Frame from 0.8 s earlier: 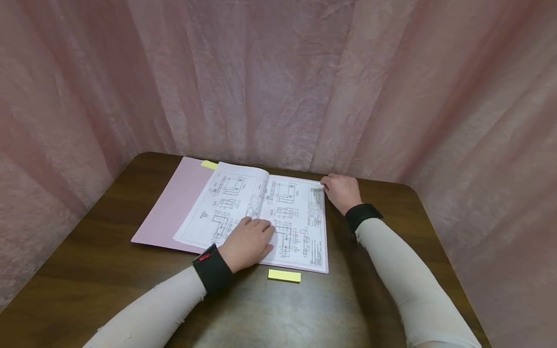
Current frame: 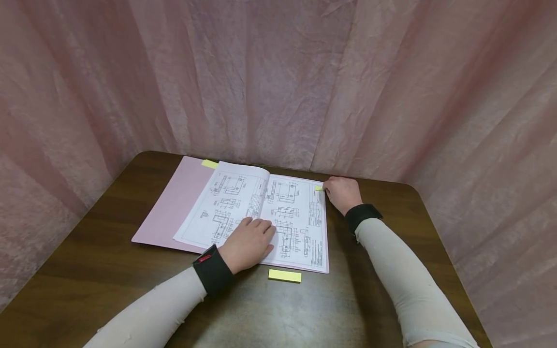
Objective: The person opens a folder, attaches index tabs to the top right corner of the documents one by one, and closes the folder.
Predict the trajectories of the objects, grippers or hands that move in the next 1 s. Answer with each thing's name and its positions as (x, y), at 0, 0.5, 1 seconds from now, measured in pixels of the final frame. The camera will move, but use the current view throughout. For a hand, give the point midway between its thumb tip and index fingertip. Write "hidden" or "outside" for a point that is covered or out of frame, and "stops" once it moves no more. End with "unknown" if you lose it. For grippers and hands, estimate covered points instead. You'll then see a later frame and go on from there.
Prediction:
left hand: (271, 239) (271, 238) (282, 229)

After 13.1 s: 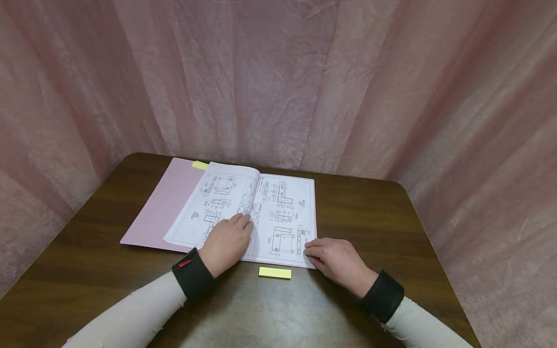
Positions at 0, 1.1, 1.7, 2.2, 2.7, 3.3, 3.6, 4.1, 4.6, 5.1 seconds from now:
yellow sticky tab pad: (275, 273) (275, 273) (279, 273) (280, 274) (281, 274) (279, 269) (280, 254) (284, 244) stops
left hand: (246, 232) (273, 274) (270, 276) (270, 275) (271, 272) (269, 268) (271, 258) (275, 248) stops

